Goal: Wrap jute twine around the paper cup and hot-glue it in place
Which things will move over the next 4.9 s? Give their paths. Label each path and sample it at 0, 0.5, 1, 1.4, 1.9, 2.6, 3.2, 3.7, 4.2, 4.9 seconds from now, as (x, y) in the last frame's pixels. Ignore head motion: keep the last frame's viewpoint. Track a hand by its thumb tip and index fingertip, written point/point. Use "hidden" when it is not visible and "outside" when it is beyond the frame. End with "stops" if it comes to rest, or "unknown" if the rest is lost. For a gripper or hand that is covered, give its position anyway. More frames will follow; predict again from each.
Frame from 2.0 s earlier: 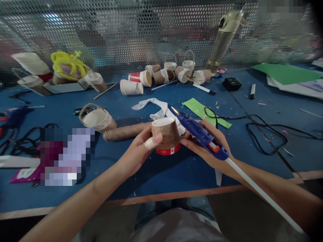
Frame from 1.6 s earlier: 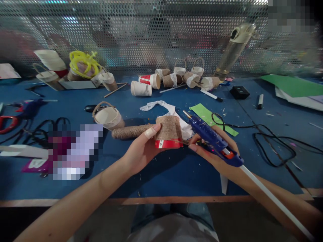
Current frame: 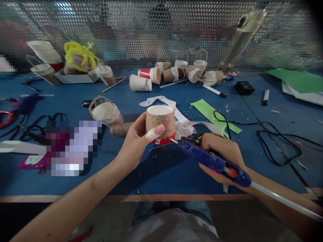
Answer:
twine-wrapped red paper cup: (161, 124) (160, 123) (159, 121) (160, 123) (159, 123) (168, 126) (174, 130) (166, 127) (168, 129) (168, 131)
blue hot glue gun: (210, 160) (209, 160) (210, 153) (210, 157) (209, 152) (220, 132) (211, 126) (225, 128) (232, 126) (228, 124)
left hand: (161, 124)/(161, 112) (162, 125)/(160, 111) (154, 119)/(160, 111) (152, 118)/(161, 113) (149, 113)/(154, 114) (158, 118)/(165, 117) (165, 123)/(169, 118) (163, 121)/(161, 114) (168, 126)/(162, 116) (168, 126)/(160, 120)
right hand: (200, 155)/(212, 159) (201, 156)/(213, 158) (202, 152)/(216, 155) (202, 154)/(215, 157) (200, 151)/(216, 155) (196, 139)/(202, 136) (187, 142)/(192, 131) (195, 142)/(203, 144) (199, 137)/(210, 140) (199, 135)/(211, 135)

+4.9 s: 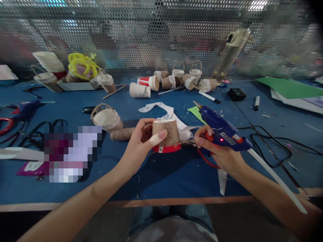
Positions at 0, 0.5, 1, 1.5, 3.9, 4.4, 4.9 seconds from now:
twine-wrapped red paper cup: (167, 136) (169, 137) (171, 139) (173, 140) (184, 134) stops
blue hot glue gun: (221, 128) (216, 128) (213, 128) (211, 129) (214, 128) stops
left hand: (167, 131)/(159, 125) (167, 131)/(161, 126) (167, 134)/(163, 127) (169, 136)/(166, 127) (165, 133)/(160, 126) (165, 132)/(161, 124) (160, 125)/(159, 128)
right hand: (196, 139)/(207, 139) (193, 138)/(201, 139) (192, 139)/(195, 141) (190, 140)/(193, 142) (189, 144)/(186, 132) (188, 144)/(188, 128) (188, 145)/(188, 130)

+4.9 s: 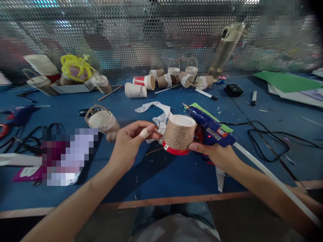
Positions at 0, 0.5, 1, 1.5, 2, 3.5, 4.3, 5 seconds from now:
twine-wrapped red paper cup: (179, 134) (179, 135) (169, 139) (162, 140) (177, 168) (163, 165) (148, 127) (152, 132)
blue hot glue gun: (210, 126) (209, 126) (200, 135) (200, 136) hidden (237, 108) (232, 128) (222, 144)
left hand: (155, 125)/(154, 128) (148, 123)/(154, 109) (175, 158)/(168, 124) (153, 135)/(163, 125) (166, 175)/(183, 142) (141, 173)/(171, 142) (137, 117)/(144, 116) (147, 123)/(154, 119)
right hand: (184, 144)/(184, 129) (186, 147)/(183, 130) (179, 158)/(185, 132) (181, 152)/(182, 134) unknown

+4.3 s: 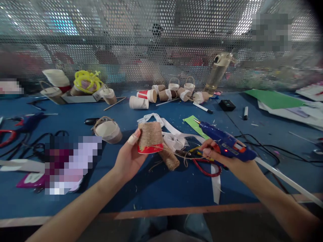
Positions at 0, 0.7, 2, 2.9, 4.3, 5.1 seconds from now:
twine-wrapped red paper cup: (150, 138) (154, 142) (158, 146) (163, 150) (150, 142) (152, 142)
blue hot glue gun: (225, 141) (216, 156) (203, 149) (201, 142) (201, 162) (197, 168)
left hand: (141, 128)/(147, 127) (150, 135)/(156, 130) (160, 143)/(156, 132) (166, 151)/(159, 136) (145, 140)/(148, 127) (152, 139)/(153, 129)
right hand: (202, 151)/(209, 148) (196, 159)/(204, 160) (179, 157)/(184, 156) (180, 152)/(187, 151) (188, 165)/(197, 166) (189, 170)/(202, 169)

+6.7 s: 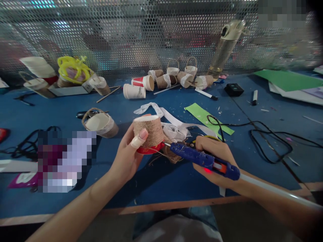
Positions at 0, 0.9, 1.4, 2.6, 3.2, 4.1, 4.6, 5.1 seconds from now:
left hand: (145, 129)/(150, 120) (140, 125)/(148, 121) (141, 126)/(149, 122) (145, 126)/(149, 117) (141, 124)/(146, 118) (139, 123)/(147, 119) (138, 123)/(147, 119) (144, 127)/(148, 119)

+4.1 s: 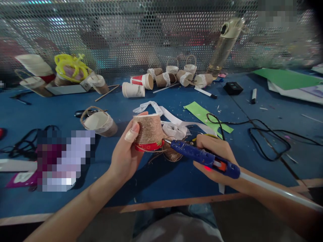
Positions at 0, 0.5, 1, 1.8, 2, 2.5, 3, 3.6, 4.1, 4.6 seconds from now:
twine-wrapped red paper cup: (149, 132) (150, 134) (153, 133) (162, 138) (160, 138) (158, 138) (160, 140) (163, 142) stops
blue hot glue gun: (201, 157) (202, 158) (203, 158) (206, 156) (206, 150) (215, 153) (214, 140) (210, 139) (209, 140) (203, 145)
left hand: (139, 121)/(146, 118) (137, 121)/(147, 117) (144, 125)/(148, 118) (160, 133)/(157, 121) (160, 132)/(154, 121) (163, 135)/(152, 122) (164, 139)/(153, 124) (164, 140)/(157, 125) (166, 144)/(159, 125) (167, 147)/(162, 123)

